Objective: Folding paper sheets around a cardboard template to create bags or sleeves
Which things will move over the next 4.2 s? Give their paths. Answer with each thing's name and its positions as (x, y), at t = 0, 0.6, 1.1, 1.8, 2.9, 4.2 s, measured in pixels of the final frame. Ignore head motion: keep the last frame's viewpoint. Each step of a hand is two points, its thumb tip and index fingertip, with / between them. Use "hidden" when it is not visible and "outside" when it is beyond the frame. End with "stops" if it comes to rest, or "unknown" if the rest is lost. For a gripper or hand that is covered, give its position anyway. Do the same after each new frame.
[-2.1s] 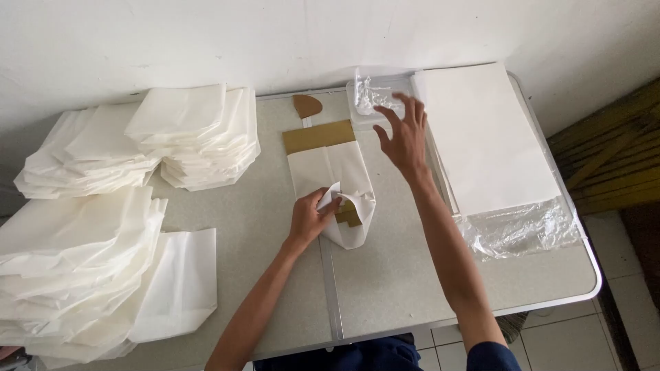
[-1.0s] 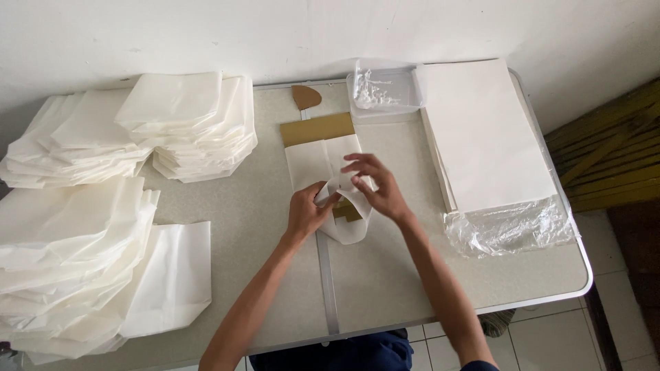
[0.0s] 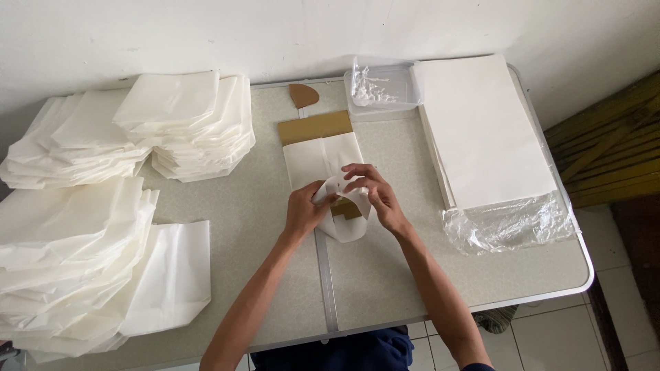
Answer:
white paper sleeve being folded: (326, 175) (325, 177) (325, 177) (327, 178) (331, 190) (328, 191)
left hand: (338, 193)/(333, 186) (339, 193)/(340, 186) (340, 194)/(339, 188) (344, 191)/(337, 188) (324, 192)/(322, 170) (305, 208)/(292, 162)
right hand: (374, 187)/(342, 191) (346, 192)/(345, 167) (342, 191)/(341, 166) (376, 205)/(365, 172) (384, 193)/(362, 182) (359, 197)/(367, 152)

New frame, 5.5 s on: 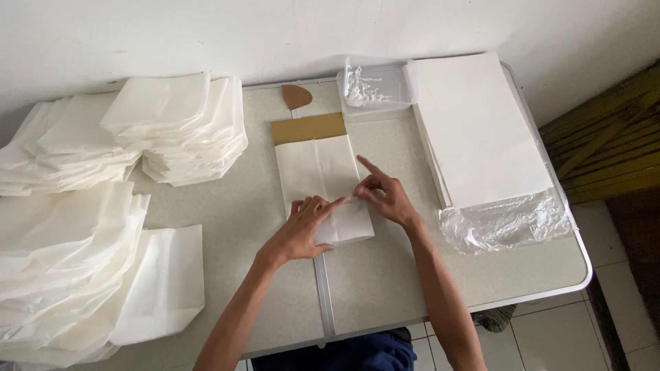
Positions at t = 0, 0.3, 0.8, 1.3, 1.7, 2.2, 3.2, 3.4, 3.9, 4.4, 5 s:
white paper sleeve being folded: (323, 185) (320, 184) (320, 191) (319, 189) (318, 185) (315, 186) (305, 185) (306, 185) (315, 182) (316, 174) (315, 174)
brown rectangular cardboard template: (308, 129) (310, 130) (307, 131) (305, 129) (305, 130) (304, 130) (294, 130) (295, 130) (299, 129) stops
left hand: (330, 251)/(346, 200) (340, 250)/(344, 191) (291, 190)/(295, 179) (290, 190)/(295, 177) (288, 188)/(293, 186) (292, 222)/(294, 197) (297, 228)/(296, 200) (301, 222)/(298, 200) (321, 200)/(311, 163) (325, 193)/(333, 177) (334, 179)/(336, 178)
right hand: (355, 194)/(357, 157) (339, 249)/(330, 193) (346, 236)/(317, 191) (320, 224)/(298, 205) (315, 211)/(296, 197) (324, 200)/(293, 168) (312, 185)/(302, 140) (313, 189)/(300, 142) (340, 186)/(340, 130) (366, 202)/(355, 166) (361, 192)/(352, 172)

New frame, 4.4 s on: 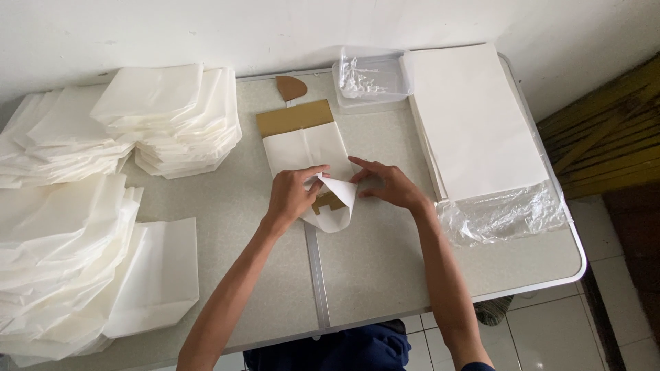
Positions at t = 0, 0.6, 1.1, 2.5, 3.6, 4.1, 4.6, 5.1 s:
left hand: (320, 186)/(328, 169) (329, 172)/(332, 170) (323, 167)/(323, 166) (308, 198)/(301, 179) (307, 184)/(309, 167) (313, 183)/(304, 152) (314, 182)/(310, 161) (314, 184)/(285, 148)
right hand: (361, 195)/(350, 158) (356, 185)/(347, 165) (345, 193)/(337, 161) (337, 180)/(326, 157) (333, 198)/(333, 142) (335, 173)/(324, 161) (338, 172)/(324, 147) (335, 172)/(307, 162)

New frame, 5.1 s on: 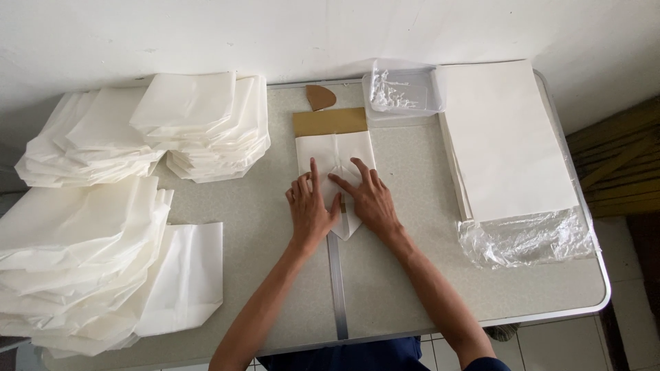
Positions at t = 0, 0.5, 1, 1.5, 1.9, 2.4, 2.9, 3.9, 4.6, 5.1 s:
left hand: (338, 196)/(312, 160) (324, 194)/(322, 182) (326, 195)/(326, 185) (329, 193)/(326, 183) (330, 195)/(329, 187) (325, 200)/(334, 198) (329, 200)/(334, 183) (343, 206)/(336, 184) (332, 200)/(333, 188) (329, 197)/(332, 187)
right hand: (361, 185)/(333, 175) (366, 190)/(362, 166) (359, 193)/(363, 161) (356, 192)/(360, 154) (359, 194)/(370, 151) (357, 202)/(355, 166) (349, 206)/(350, 169) (348, 202)/(351, 174) (343, 203)/(346, 172) (351, 207)/(349, 175)

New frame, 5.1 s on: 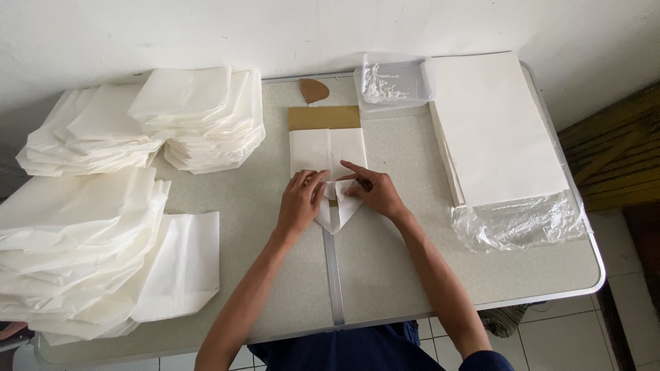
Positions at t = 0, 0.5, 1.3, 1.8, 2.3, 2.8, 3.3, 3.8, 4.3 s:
white paper sleeve being folded: (329, 172) (329, 171) (327, 164) (328, 161) (329, 160) (328, 159) (326, 151) (327, 153) (326, 146)
brown rectangular cardboard template: (325, 117) (324, 118) (323, 111) (322, 108) (322, 107) (322, 107) (320, 100) stops
left hand: (325, 183)/(328, 174) (327, 192)/(326, 187) (332, 194)/(331, 179) (345, 208)/(333, 176) (343, 205)/(334, 175) (326, 192)/(335, 176) (325, 189)/(330, 168) (325, 189)/(330, 168) (331, 186)/(331, 161)
right hand: (347, 193)/(344, 162) (340, 187)/(336, 157) (362, 185)/(352, 160) (369, 179)/(362, 153) (370, 177)/(360, 157) (370, 162)/(364, 147) (379, 107)/(382, 91) (380, 105)/(384, 77) (358, 187)/(345, 186)

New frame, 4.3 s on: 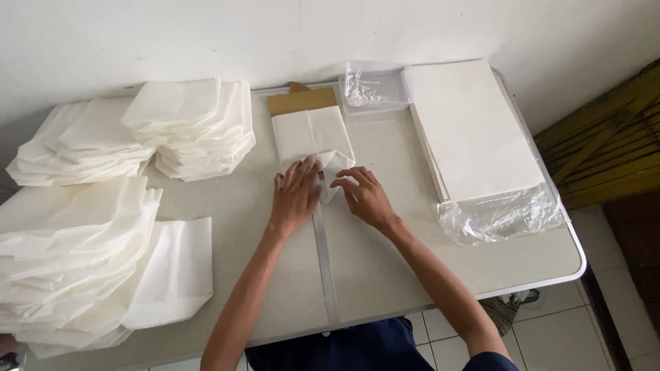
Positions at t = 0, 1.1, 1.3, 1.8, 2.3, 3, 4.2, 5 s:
left hand: (320, 186)/(319, 163) (320, 187)/(320, 163) (320, 185)/(313, 156) (315, 199)/(311, 195) (318, 203)/(313, 196) (313, 196)/(313, 198) (323, 186)/(307, 170) (310, 176)/(310, 172)
right hand: (346, 187)/(333, 185) (344, 191)/(322, 199) (345, 191)/(325, 200) (342, 190)/(326, 181) (337, 188)/(320, 178) (335, 193)/(329, 168) (335, 189)/(333, 157) (333, 190)/(330, 165)

